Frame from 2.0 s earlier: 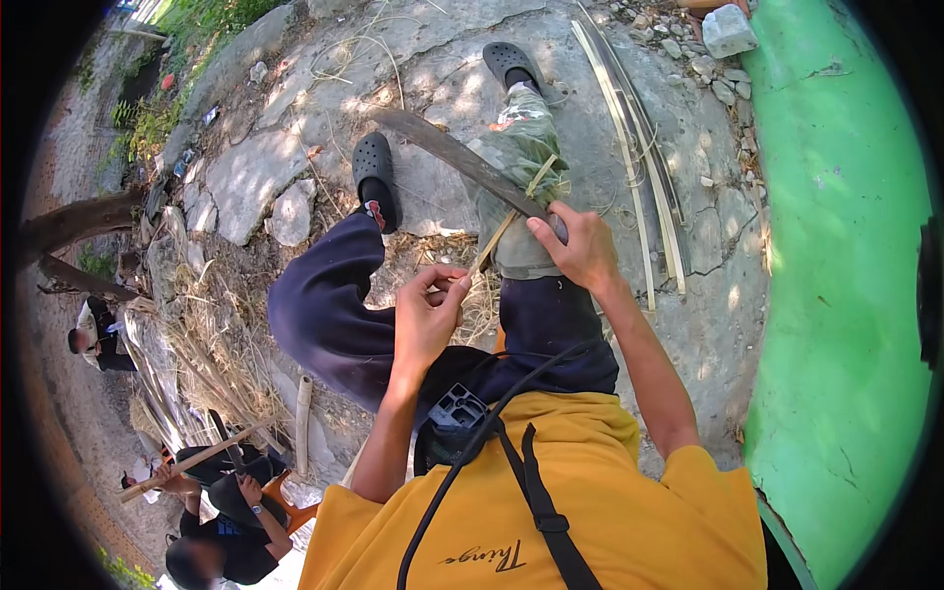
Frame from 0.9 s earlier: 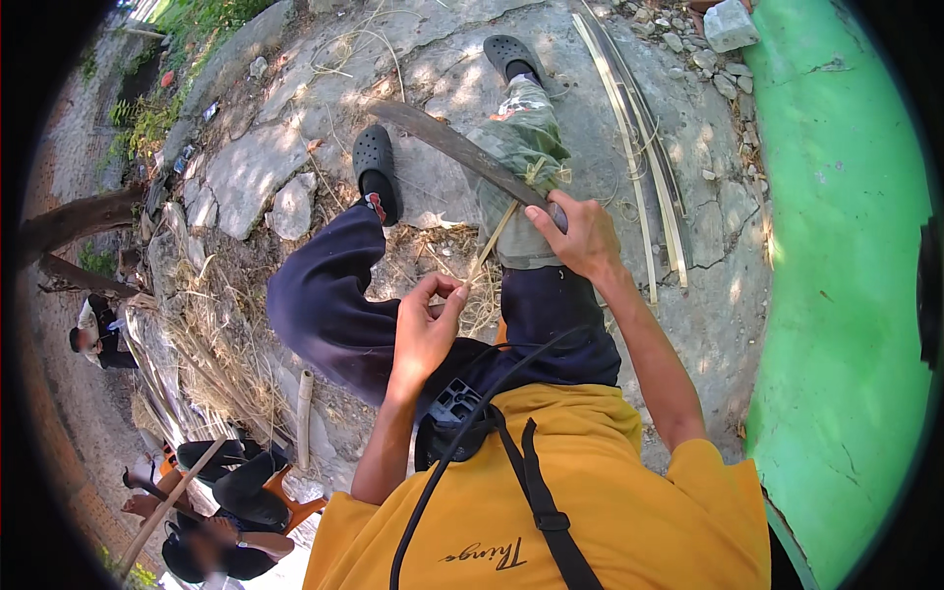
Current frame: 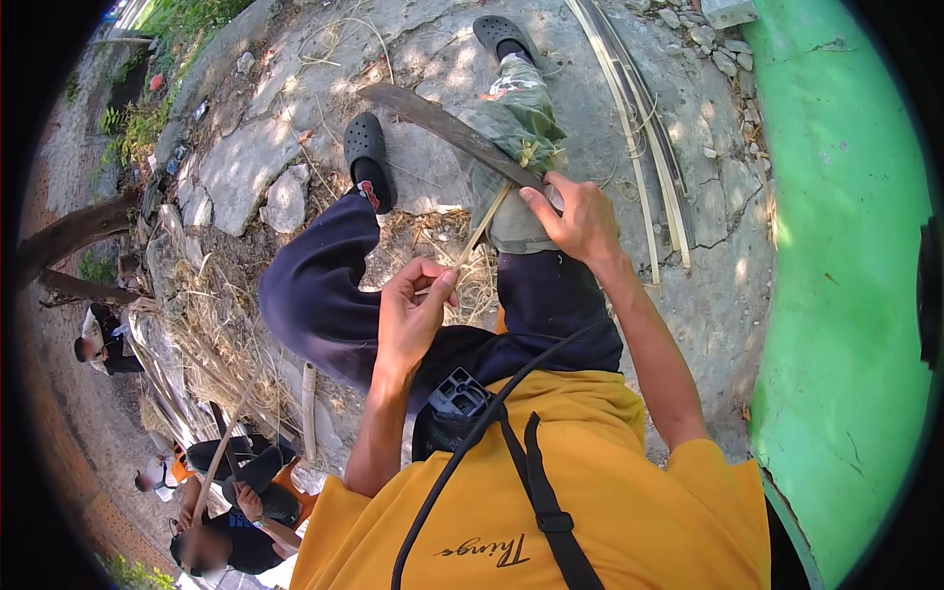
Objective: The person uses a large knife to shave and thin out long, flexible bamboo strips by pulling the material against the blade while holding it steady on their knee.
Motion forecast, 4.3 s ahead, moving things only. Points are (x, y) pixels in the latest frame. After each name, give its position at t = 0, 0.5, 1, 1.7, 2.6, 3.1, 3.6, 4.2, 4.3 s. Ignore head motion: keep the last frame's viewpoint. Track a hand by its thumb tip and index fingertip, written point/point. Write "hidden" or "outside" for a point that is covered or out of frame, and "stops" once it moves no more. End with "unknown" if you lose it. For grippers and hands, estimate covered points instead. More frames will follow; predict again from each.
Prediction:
large dark machete knife: (460, 134) (460, 140) (468, 133) (481, 130) (576, 196) (560, 196) hidden hidden hidden
thin bamboo strip: (472, 243) (483, 229) (494, 214) (491, 227) (437, 166) (488, 204) (484, 263) (493, 247) (493, 246)
left hand: (450, 269)/(452, 273) (477, 249)/(479, 250) (494, 219)/(497, 246) (485, 234)/(487, 258) (437, 181)/(437, 171) (465, 233)/(474, 210) (482, 275)/(480, 243) (481, 259)/(484, 239) (477, 255)/(481, 237)
right hand: (522, 189)/(547, 193) (522, 193)/(548, 196) (526, 189)/(547, 186) (536, 189)/(559, 199) (574, 238)/(592, 239) (600, 141)/(603, 94) (563, 184)/(575, 149) (545, 200)/(541, 201) (545, 201)/(542, 202)

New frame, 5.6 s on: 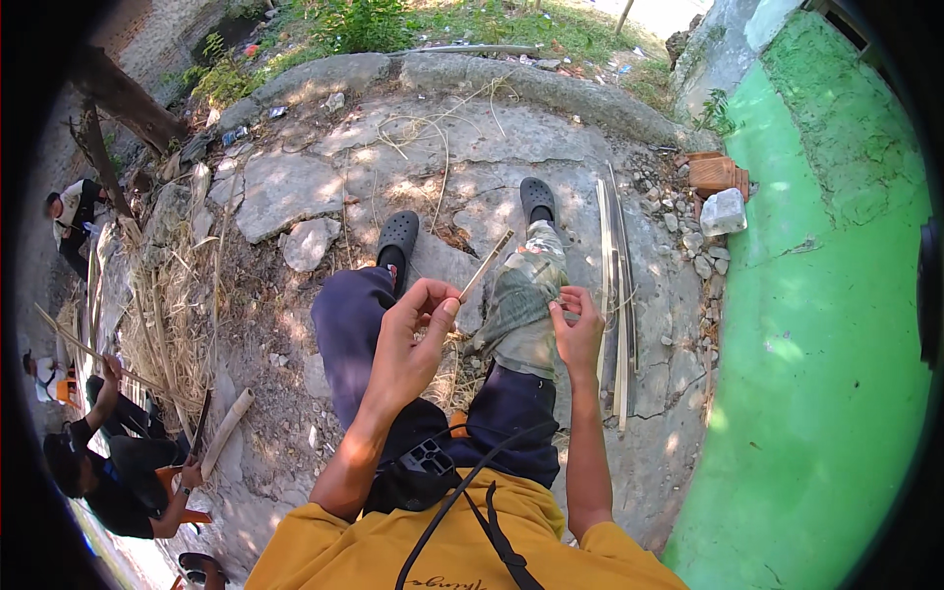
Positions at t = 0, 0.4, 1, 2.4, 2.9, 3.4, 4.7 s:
thin bamboo strip: (465, 292) (461, 291) (496, 327) (501, 341) (508, 312) (497, 306) (500, 334)
left hand: (453, 298)/(456, 298) (449, 298)/(452, 298) (487, 318)/(499, 323) (490, 347)/(490, 337) (500, 322)/(507, 304) (491, 314)/(493, 295) (498, 337)/(482, 346)
right hand: (555, 299)/(559, 290) (568, 308)/(566, 302) (583, 305)/(592, 278) (602, 311)/(615, 293) (533, 397)/(540, 398) (527, 408)/(539, 409) (529, 361)/(546, 350)

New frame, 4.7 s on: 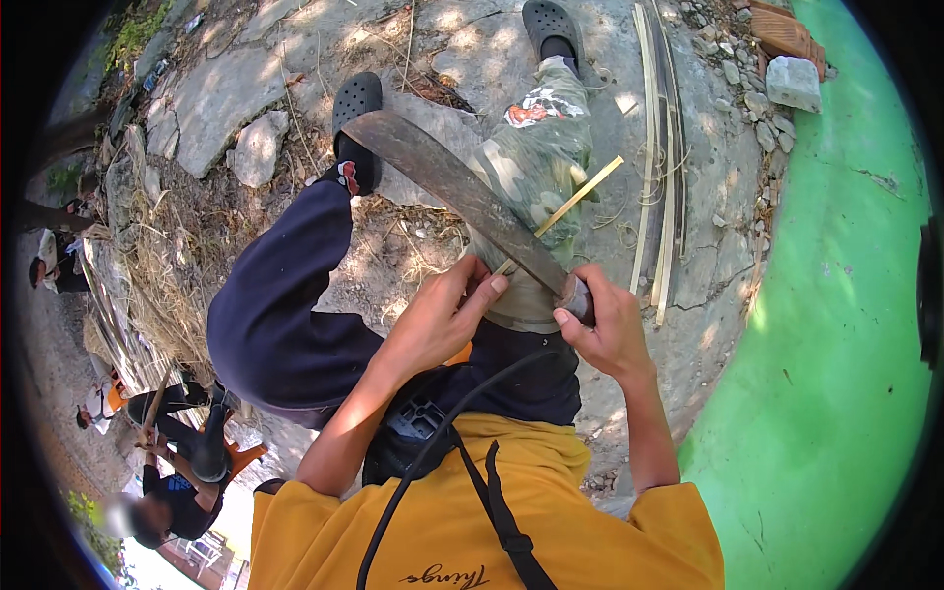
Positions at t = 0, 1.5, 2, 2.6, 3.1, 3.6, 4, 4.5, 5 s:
large dark machete knife: (469, 198) (445, 202) (455, 176) (452, 166) (437, 170) (491, 123) (487, 137) (441, 180) (452, 166)
thin bamboo strip: (506, 265) (481, 273) (442, 308) (506, 231) (487, 237) (467, 282) (481, 269) (488, 254) (468, 276)
left hand: (502, 276)/(481, 281) (478, 288)/(463, 289) (434, 332)/(423, 342) (498, 237)/(504, 250) (488, 234)/(488, 244) (456, 299)/(454, 317) (474, 275)/(475, 281) (482, 256)/(486, 247) (466, 279)/(470, 282)
right hand: (549, 308)/(573, 282) (512, 280)/(551, 271) (521, 268)/(549, 258) (526, 259)/(557, 246) (505, 249)/(544, 242) (537, 214)/(556, 223) (550, 253)/(566, 248) (514, 264)/(543, 254) (513, 255)/(542, 248)

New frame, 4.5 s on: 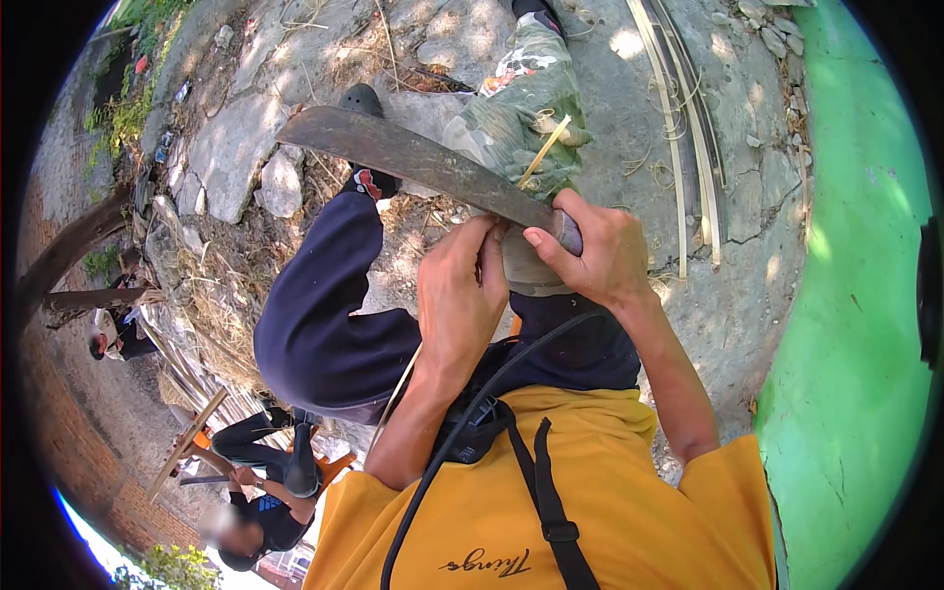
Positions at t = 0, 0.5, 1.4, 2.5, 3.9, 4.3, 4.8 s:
large dark machete knife: (435, 165) (443, 149) (435, 161) (433, 154) (484, 90) (466, 133) (445, 154)
thin bamboo strip: (499, 224) (486, 251) (492, 227) (480, 236) (506, 201) (491, 229) (509, 220)
left hand: (492, 228)/(495, 218) (483, 255)/(490, 256) (485, 234)/(487, 240) (474, 247)/(474, 248) (491, 209)/(490, 218) (487, 245)/(466, 241) (505, 235)/(496, 235)
right hand: (527, 229)/(560, 212) (525, 220)/(558, 206) (513, 228)/(551, 215) (517, 222)/(549, 210) (554, 216)/(572, 212) (539, 214)/(567, 212) (538, 228)/(565, 213)

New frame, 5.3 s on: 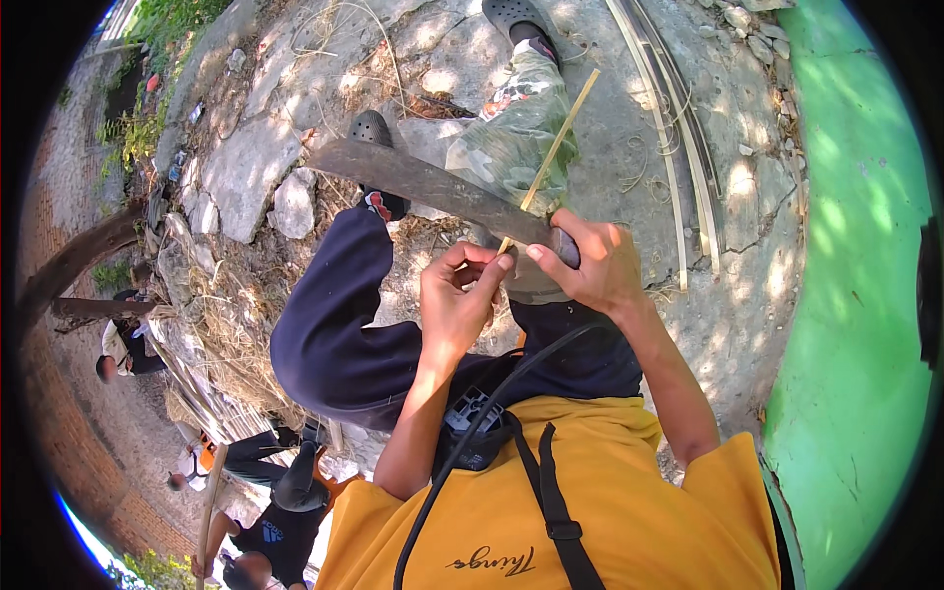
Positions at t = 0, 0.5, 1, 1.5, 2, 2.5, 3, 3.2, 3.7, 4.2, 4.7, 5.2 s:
large dark machete knife: (443, 190) (442, 186) (445, 184) (442, 189) (453, 172) (444, 188) (443, 184) (442, 188) (459, 161) (448, 169) (444, 184) (445, 192)
thin bamboo strip: (506, 243) (499, 243) (499, 247) (504, 239) (488, 275) (508, 236) (499, 246) (488, 265) (470, 281) (509, 221) (505, 231) (499, 231)
left hand: (508, 256)/(500, 262) (495, 260)/(487, 267) (491, 258)/(487, 267) (502, 240)/(495, 253) (475, 299)/(469, 306) (503, 233)/(502, 238) (490, 255)/(486, 261) (473, 287)/(470, 295) (448, 311)/(444, 315) (503, 226)/(499, 229) (499, 238)/(497, 241) (496, 231)/(494, 236)

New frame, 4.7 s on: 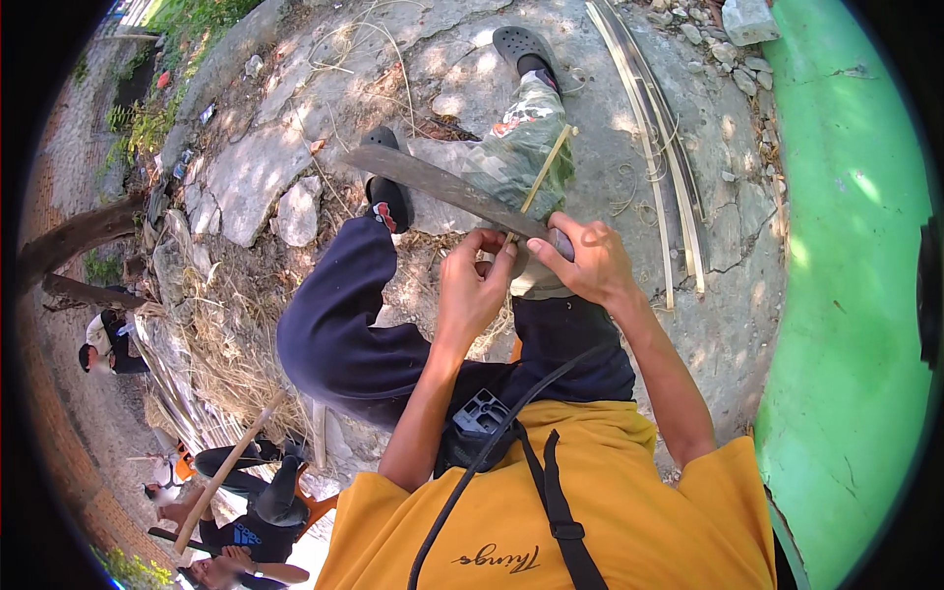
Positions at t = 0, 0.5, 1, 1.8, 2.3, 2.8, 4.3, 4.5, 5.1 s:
large dark machete knife: (457, 192) (458, 198) (457, 194) (459, 188) (453, 202) (456, 193) (466, 174) (462, 176) (454, 186)
thin bamboo strip: (510, 237) (505, 237) (493, 264) (501, 259) (498, 264) (493, 268) (487, 276) (487, 281) (503, 237)
left hand: (505, 243)/(503, 247) (503, 236)/(500, 242) (489, 276)/(483, 285) (495, 276)/(487, 283) (494, 273)/(485, 283) (486, 281)/(477, 292) (483, 284)/(483, 286) (479, 300)/(475, 293) (501, 237)/(500, 237)

